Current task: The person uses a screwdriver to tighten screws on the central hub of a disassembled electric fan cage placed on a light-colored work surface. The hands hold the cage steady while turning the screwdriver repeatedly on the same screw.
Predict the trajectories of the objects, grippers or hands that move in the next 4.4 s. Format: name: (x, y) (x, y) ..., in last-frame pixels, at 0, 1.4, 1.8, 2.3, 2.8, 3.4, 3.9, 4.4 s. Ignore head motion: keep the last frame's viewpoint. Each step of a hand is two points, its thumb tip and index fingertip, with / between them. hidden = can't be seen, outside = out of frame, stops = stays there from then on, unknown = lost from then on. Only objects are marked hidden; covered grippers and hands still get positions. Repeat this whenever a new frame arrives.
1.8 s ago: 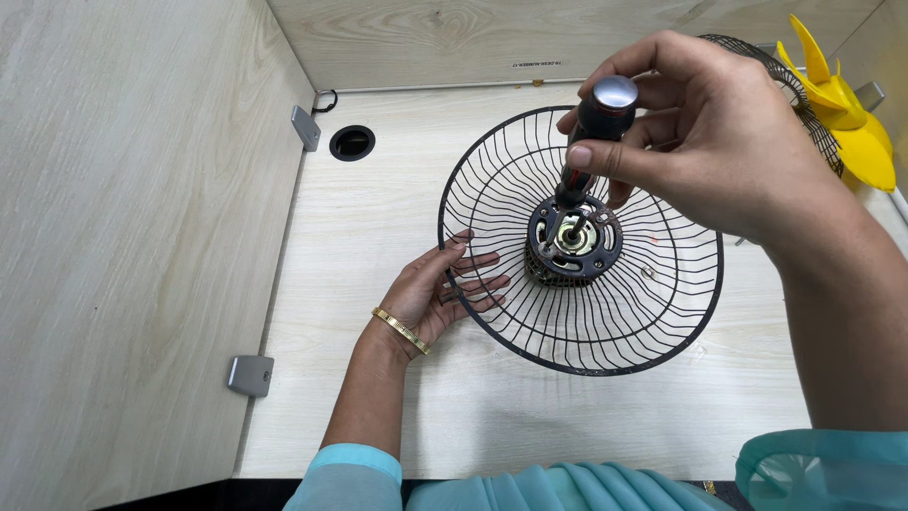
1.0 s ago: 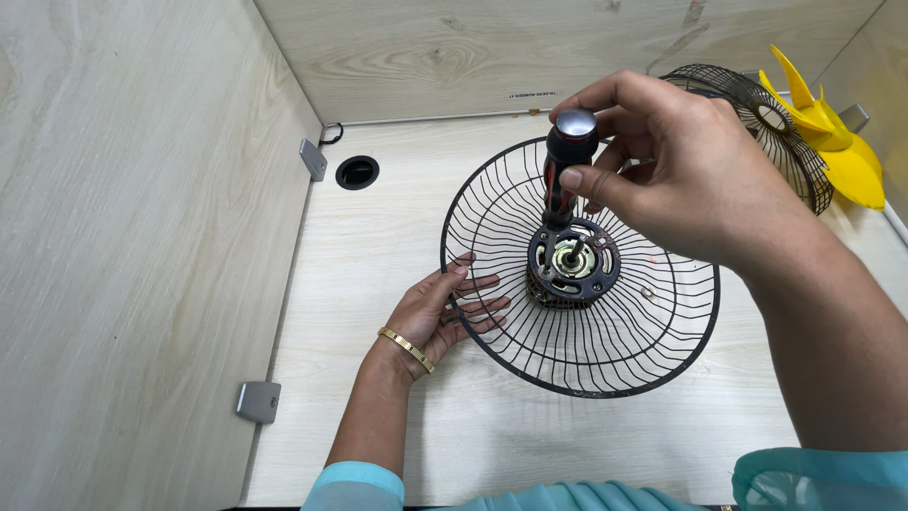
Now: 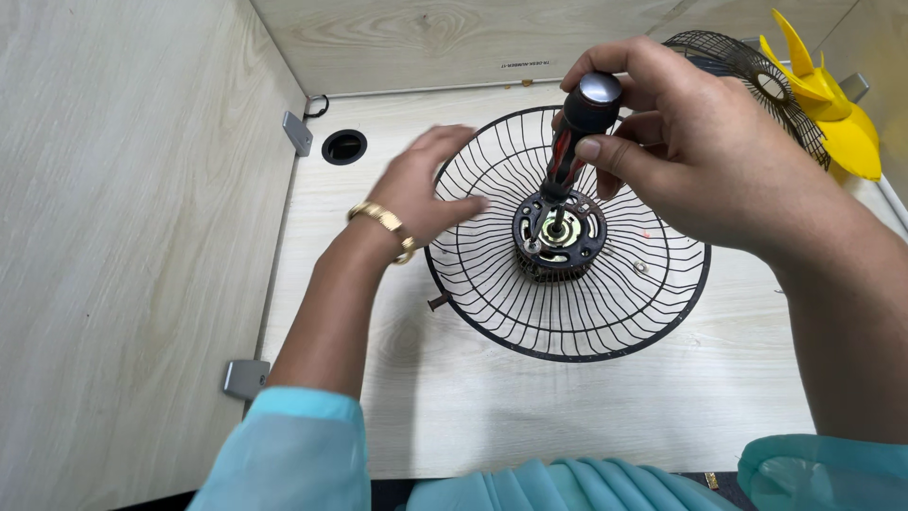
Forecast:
black and red screwdriver: (569, 153) (543, 141) (530, 138) (560, 134) (593, 126) (594, 131) (591, 134) (594, 140)
black wire fan cage with motor hub: (562, 237) (557, 229) (565, 226) (569, 228) (583, 224) (567, 222) (568, 228) (566, 236)
left hand: (488, 213)/(465, 138) (543, 278)/(558, 218) (558, 271)/(570, 222) (588, 235)/(576, 203) (583, 226)/(562, 218) (566, 266)/(550, 201) (563, 295)/(558, 197) (553, 309)/(551, 200)
right hand: (588, 144)/(578, 83) (552, 128)/(533, 52) (533, 127)/(525, 52) (565, 120)/(567, 51) (606, 115)/(612, 48) (611, 118)/(608, 60) (612, 114)/(607, 58) (612, 126)/(609, 71)

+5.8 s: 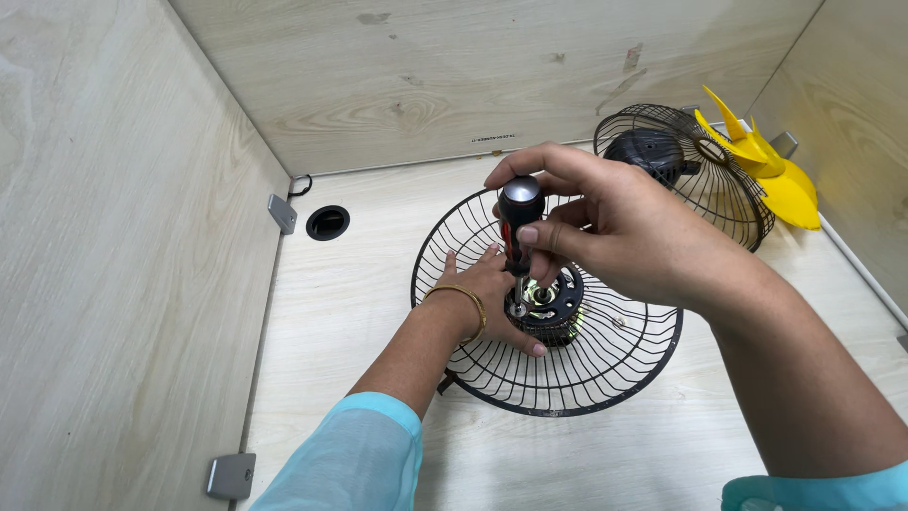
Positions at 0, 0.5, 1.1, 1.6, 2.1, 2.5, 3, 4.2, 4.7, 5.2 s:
black and red screwdriver: (519, 238) (528, 234) (522, 240) (537, 239) (524, 236) (530, 233) (546, 234) (496, 240) (516, 228) (533, 239)
left hand: (542, 370)/(515, 292) (546, 372)/(522, 284) (547, 371)/(522, 289) (540, 366)/(530, 279) (541, 371)/(529, 280) (547, 370)/(531, 280) (554, 368)/(532, 271) (550, 360)/(526, 303) (549, 367)/(520, 282) (544, 368)/(530, 276)
right hand: (512, 235)/(488, 184) (537, 225)/(502, 160) (522, 229)/(495, 177) (538, 238)/(510, 182) (522, 227)/(489, 171) (529, 223)/(520, 167) (541, 220)/(551, 158) (492, 246)/(476, 192) (511, 217)/(497, 161) (520, 224)/(545, 170)

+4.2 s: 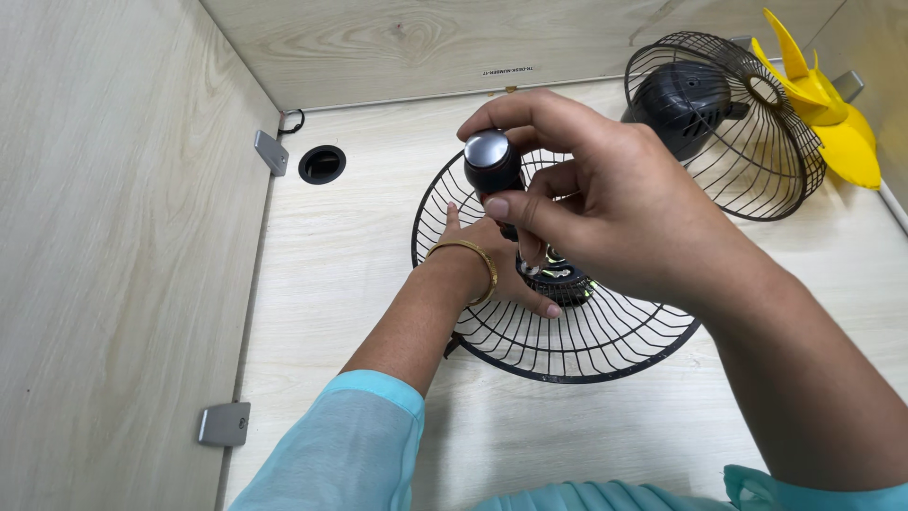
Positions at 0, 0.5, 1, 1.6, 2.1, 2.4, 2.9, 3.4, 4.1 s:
black and red screwdriver: (504, 196) (530, 181) (550, 195) (552, 184) (547, 194) (531, 190) (542, 184) (530, 181) (527, 173)
left hand: (559, 330)/(534, 266) (556, 338)/(529, 242) (550, 338)/(541, 236) (556, 337)/(540, 232) (558, 335)/(540, 242) (556, 334)/(536, 238) (554, 338)/(543, 227) stops
right hand: (499, 203)/(482, 133) (524, 167)/(509, 94) (535, 176)/(570, 107) (538, 172)/(561, 86) (529, 180)/(563, 117) (536, 180)/(523, 104) (547, 165)/(542, 91) (538, 162)/(539, 75) (533, 151)/(531, 79)

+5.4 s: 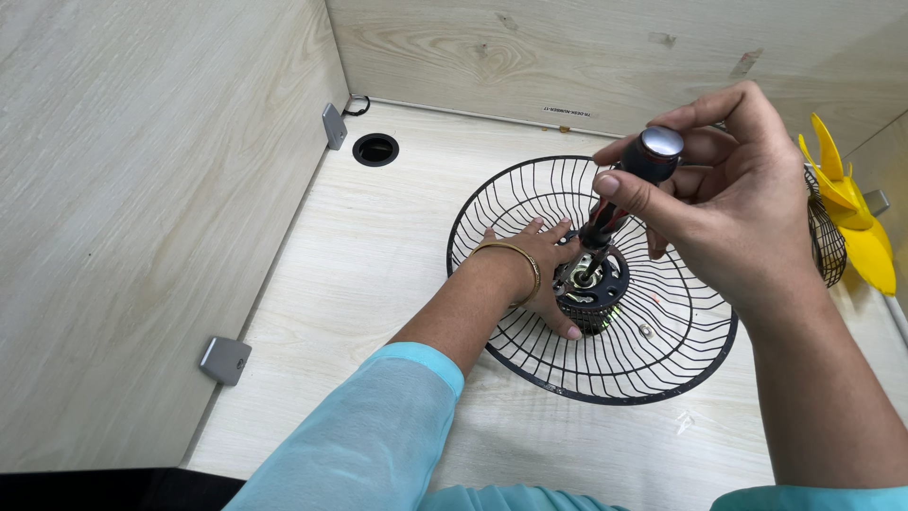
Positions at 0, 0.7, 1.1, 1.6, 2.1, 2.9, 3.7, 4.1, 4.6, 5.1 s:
black and red screwdriver: (616, 203) (621, 184) (621, 198) (625, 203) (628, 207) (630, 193) (643, 196) stops
right hand: (613, 172)/(667, 129) (641, 176)/(651, 98) (629, 183)/(665, 112) (628, 179)/(674, 110) (631, 180)/(666, 130) (659, 183)/(652, 111) (653, 171)/(705, 112) (666, 176)/(690, 113) (671, 166)/(686, 104) (669, 183)/(689, 116)

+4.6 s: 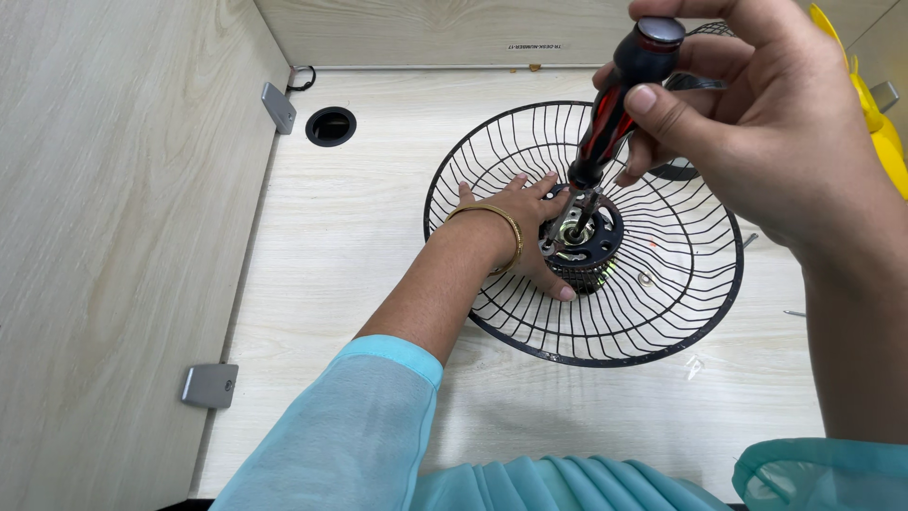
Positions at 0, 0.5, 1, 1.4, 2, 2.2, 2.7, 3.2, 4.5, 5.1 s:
black and red screwdriver: (607, 128) (606, 127) (609, 143) (603, 140) (593, 139) (597, 142) (589, 141) (580, 153) (591, 150) (581, 153)
left hand: (571, 315)/(571, 200) (571, 315)/(571, 198) (569, 315)/(569, 200) (565, 314)/(568, 201) (567, 316)/(568, 204) (565, 317)/(570, 204) (565, 316)/(572, 210) (561, 314)/(559, 220) (556, 314)/(555, 224) (563, 315)/(549, 225)
right hand: (634, 89)/(643, 8) (635, 110)/(648, 23) (617, 111)/(660, 33) (612, 112)/(640, 47) (619, 127)/(604, 56) (616, 121)/(643, 56) (606, 128)/(590, 48) (592, 153)/(570, 72) (596, 151)/(576, 95) (589, 152)/(600, 95)

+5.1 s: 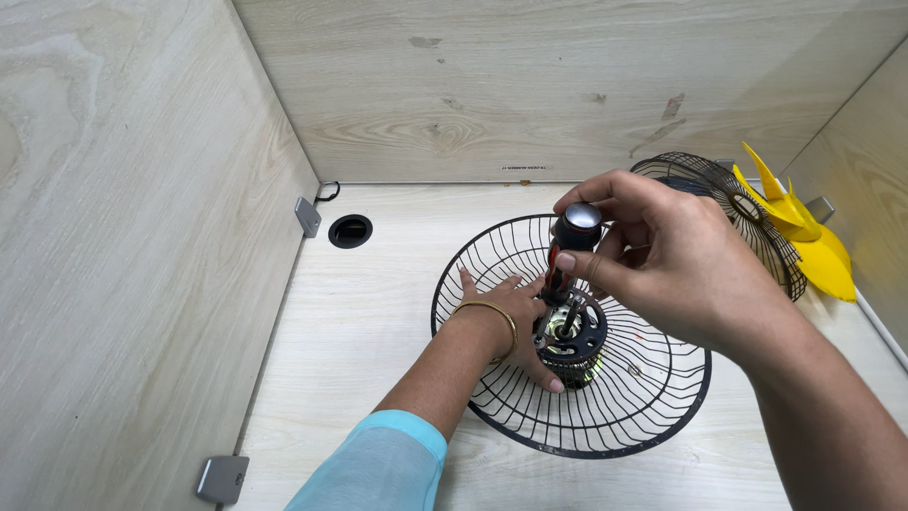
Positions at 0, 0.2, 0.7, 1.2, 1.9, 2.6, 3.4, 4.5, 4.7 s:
black and red screwdriver: (563, 267) (559, 271) (570, 262) (577, 255) (574, 253) (598, 268) (589, 263) (578, 261) (575, 265)
left hand: (559, 404)/(544, 316) (560, 404)/(546, 320) (561, 405)/(554, 312) (565, 407)/(555, 313) (562, 407)/(558, 311) (568, 412)/(567, 306) (579, 392)/(573, 317) (586, 377)/(575, 320) (589, 378)/(575, 309)
right hand: (569, 267)/(576, 222) (570, 266)/(541, 211) (578, 258)/(586, 214) (595, 250)/(585, 197) (580, 247)/(580, 201) (617, 256)/(608, 211) (584, 258)/(574, 211) (572, 255)/(588, 220) (566, 264)/(571, 227)

